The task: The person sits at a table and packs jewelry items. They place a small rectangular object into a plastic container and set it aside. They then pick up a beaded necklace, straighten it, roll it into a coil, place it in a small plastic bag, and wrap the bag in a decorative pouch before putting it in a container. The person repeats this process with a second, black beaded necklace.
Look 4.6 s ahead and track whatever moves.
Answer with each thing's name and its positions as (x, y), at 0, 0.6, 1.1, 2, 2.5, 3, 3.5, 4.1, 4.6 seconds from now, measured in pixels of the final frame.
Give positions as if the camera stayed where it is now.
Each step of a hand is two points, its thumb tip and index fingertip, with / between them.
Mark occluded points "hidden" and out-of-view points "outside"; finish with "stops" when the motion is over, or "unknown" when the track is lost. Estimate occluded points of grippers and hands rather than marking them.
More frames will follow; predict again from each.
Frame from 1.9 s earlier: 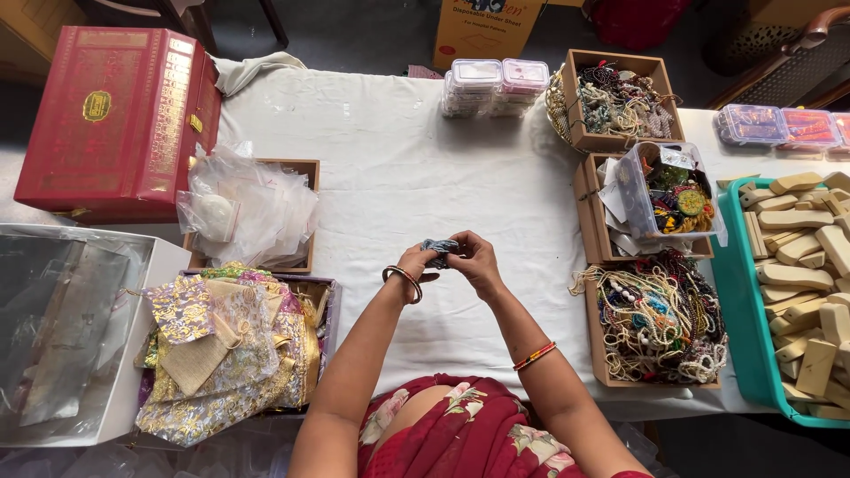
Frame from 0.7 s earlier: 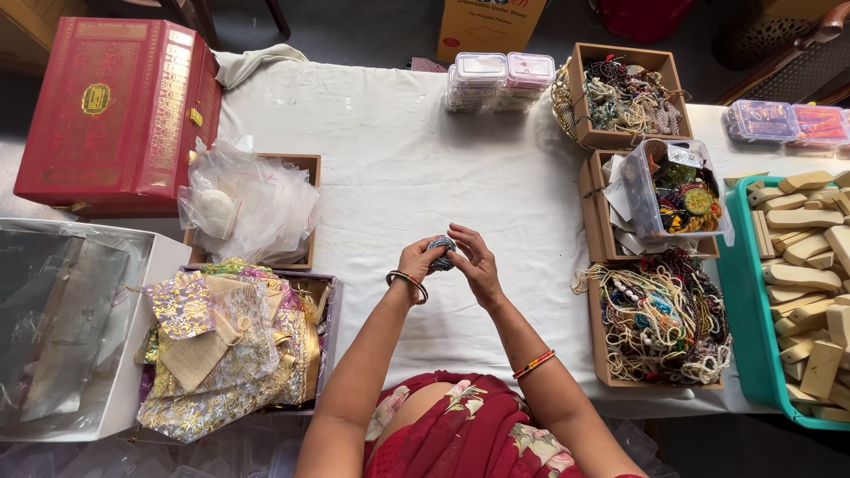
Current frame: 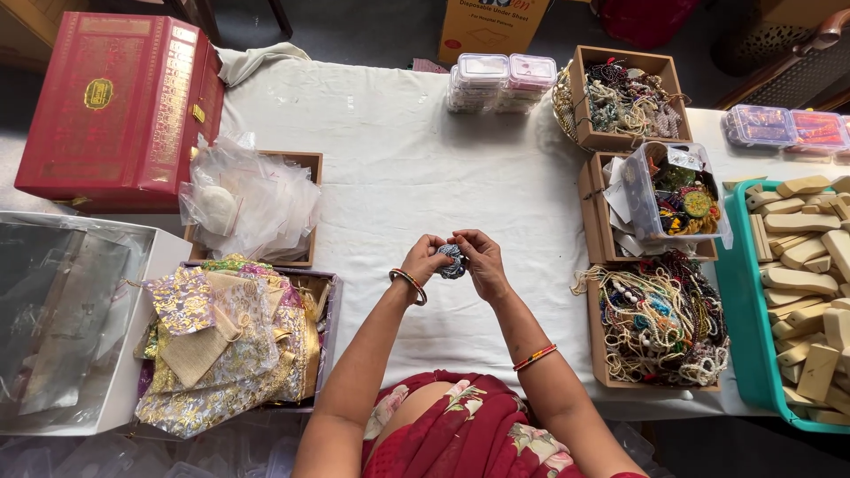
coiled blue-grey beaded necklace: (452, 260) (441, 258) (422, 267) (467, 262) (460, 268) (463, 281) stops
left hand: (450, 258)/(446, 245) (440, 245)/(441, 247) (413, 244)/(406, 241) (249, 209)/(242, 201) (319, 195)/(284, 170) (302, 209)/(270, 203) (337, 206)/(332, 207) (393, 226)/(398, 209) (307, 173)/(270, 142)
right hand: (460, 237)/(454, 233) (451, 238)/(434, 241) (433, 250)/(420, 257) (478, 249)/(465, 253) (470, 256)/(458, 257) (472, 266)/(462, 270) stops

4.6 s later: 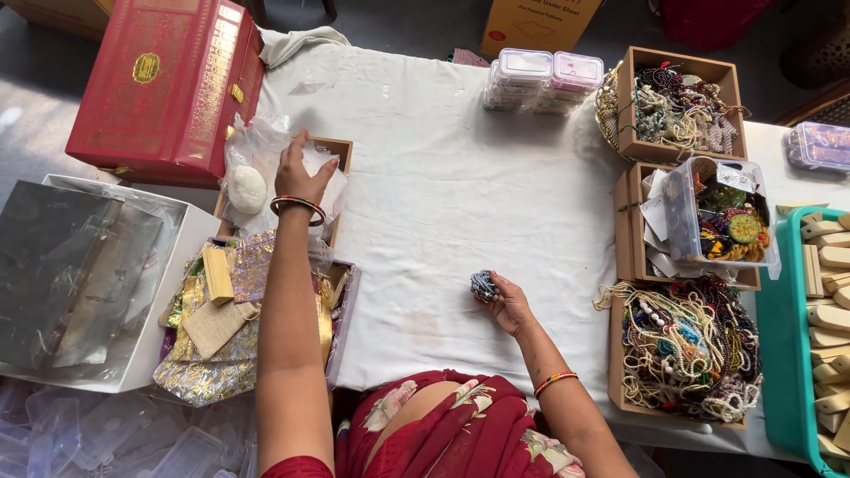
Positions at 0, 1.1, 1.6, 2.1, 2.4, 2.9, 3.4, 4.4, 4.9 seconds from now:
coiled blue-grey beaded necklace: (483, 285) (484, 285) (486, 284) (486, 285) (485, 286) (490, 284) (471, 292) (468, 245) (469, 231)
small clear plastic bag: hidden (426, 224) (437, 229) (452, 225) (452, 218) (455, 231) (441, 235) (434, 213) (431, 220)
left hand: (335, 164)/(302, 130) (440, 247)/(447, 246) (460, 257)/(465, 229) (485, 265)/(467, 248) (485, 261)/(475, 235) (472, 269)/(469, 267) (461, 254)/(457, 258) (454, 248)/(465, 223) (460, 234)/(463, 221)
right hand: (494, 272)/(483, 276) (495, 271)/(484, 275) (496, 271)/(484, 273) (498, 271)/(485, 272) (495, 274)/(483, 275) (500, 271)/(489, 273) (473, 279)/(467, 268) (469, 241)/(467, 237) (459, 248)/(462, 223)

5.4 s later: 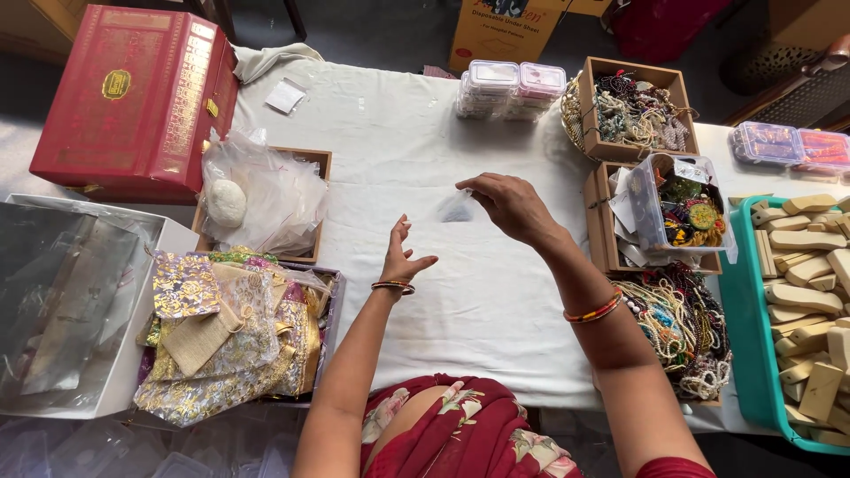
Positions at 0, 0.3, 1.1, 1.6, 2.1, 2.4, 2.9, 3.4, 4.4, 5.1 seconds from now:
coiled blue-grey beaded necklace: (456, 211) (442, 240) (434, 251) (428, 246) (436, 249) (440, 243) (435, 255) (426, 269) (441, 266) (453, 266)
small clear plastic bag: (458, 206) (462, 217) (461, 236) (456, 239) (460, 228) (454, 235) (457, 249) (446, 263) (458, 265) (463, 259)
left hand: (437, 254)/(402, 216) (434, 234)/(432, 223) (432, 241)/(431, 232) (424, 239)/(422, 230) (430, 234)/(431, 229) (434, 246)/(441, 229) (438, 240)/(439, 234) (425, 261)/(428, 245) (436, 268)/(436, 250) (457, 273)/(454, 255)
right hand: (469, 196)/(459, 186) (473, 188)/(470, 161) (499, 234)/(497, 216) (493, 236)/(493, 230) (495, 219)/(495, 201) (471, 234)/(471, 228) (492, 230)/(492, 230) (482, 240)/(478, 227) (480, 268)/(482, 250) (479, 247)/(480, 241)

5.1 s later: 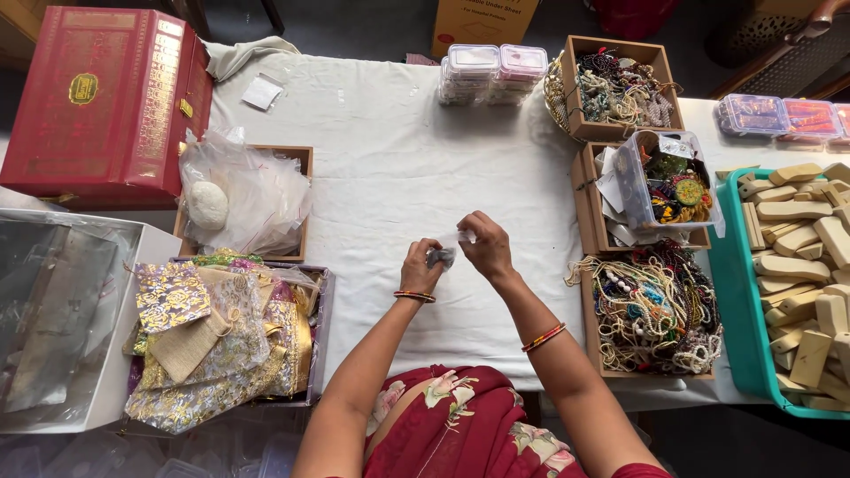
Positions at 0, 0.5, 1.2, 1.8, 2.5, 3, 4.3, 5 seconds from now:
coiled blue-grey beaded necklace: (438, 256) (436, 259) (432, 262) (439, 272) (434, 267) (455, 273) (479, 265) (457, 280)
small clear plastic bag: (448, 248) (442, 254) (439, 259) (440, 267) (434, 265) (456, 271) (480, 264) (459, 277)
purple and gold patterned pouch: (173, 296) (173, 296) (173, 296) (173, 296) (173, 296) (168, 292) (444, 245) (432, 249)
left hand: (443, 262)/(439, 245) (426, 245)/(434, 237) (438, 263)/(423, 232) (444, 274)/(438, 262) (437, 272)/(437, 263) (141, 296)/(105, 322) (451, 269)/(449, 259) (452, 263)/(449, 260)
right hand: (462, 235)/(462, 229) (447, 276)/(444, 266) (450, 257)/(458, 255) (449, 259)/(450, 247) (438, 280)/(433, 251) (459, 268)/(460, 258) (486, 265)/(486, 253) (457, 272)/(468, 269)

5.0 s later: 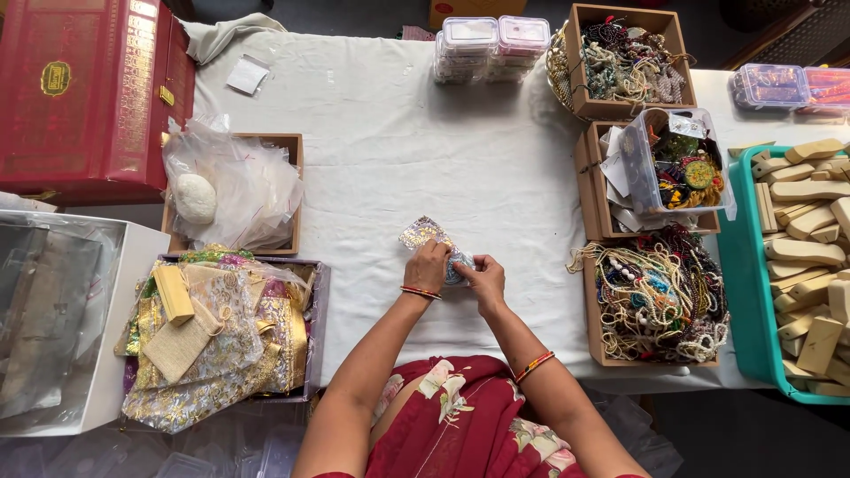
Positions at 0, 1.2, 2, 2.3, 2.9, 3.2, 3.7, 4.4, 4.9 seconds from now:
coiled blue-grey beaded necklace: (456, 271) (448, 253) (440, 247) (436, 248) hidden hidden hidden hidden hidden
small clear plastic bag: (457, 268) (450, 251) (441, 247) (437, 248) hidden hidden hidden hidden hidden
purple and gold patterned pouch: (429, 239) (423, 222) (417, 218) (417, 221) (435, 231) (425, 235) stops
left hand: (450, 254)/(446, 251) (433, 245)/(411, 241) (432, 241)/(426, 223) (427, 235)/(430, 226) (441, 242)/(421, 234) (429, 258)/(415, 242) (440, 267)/(433, 260) (434, 257)/(429, 255) (432, 260)/(430, 256)
right hand: (455, 263)/(466, 260) (450, 255)/(458, 252) (450, 253)/(455, 255) (444, 254)/(452, 255) (446, 253)/(456, 244) (448, 277)/(440, 262) (448, 284)/(443, 262) (441, 290)/(440, 262) (447, 254)/(446, 246)

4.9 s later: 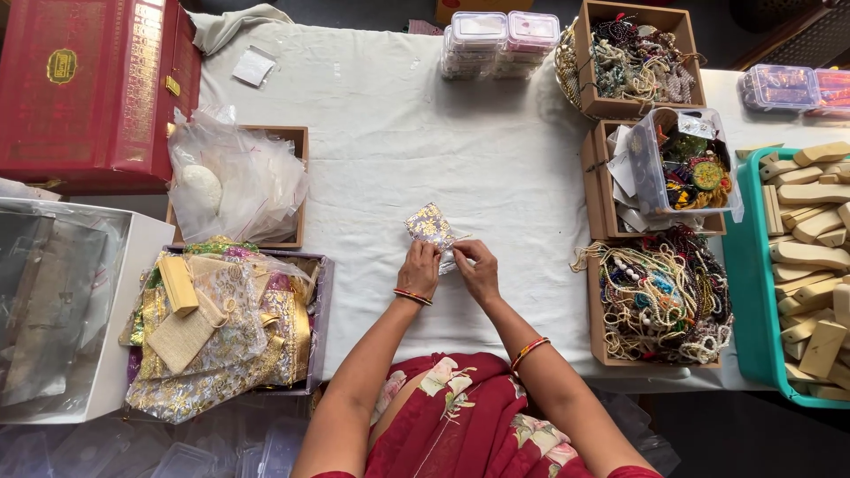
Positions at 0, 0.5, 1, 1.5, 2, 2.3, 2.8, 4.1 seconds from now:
purple and gold patterned pouch: (432, 231) (432, 228) (430, 224) (444, 222) (445, 215) (443, 214) (447, 210) (429, 216)
left hand: (439, 257)/(436, 253) (449, 247)/(448, 247) (444, 250)/(446, 244) (428, 250)/(440, 239) (427, 239)/(426, 233) (425, 232)/(427, 222) (425, 230)/(424, 227) (426, 224)/(414, 212)
right hand: (454, 252)/(453, 243) (453, 255)/(454, 250) (453, 248)/(457, 242) (451, 253)/(450, 241) (450, 239)/(451, 227) (454, 237)/(453, 223) (442, 231)/(446, 214) (441, 227)/(454, 194)

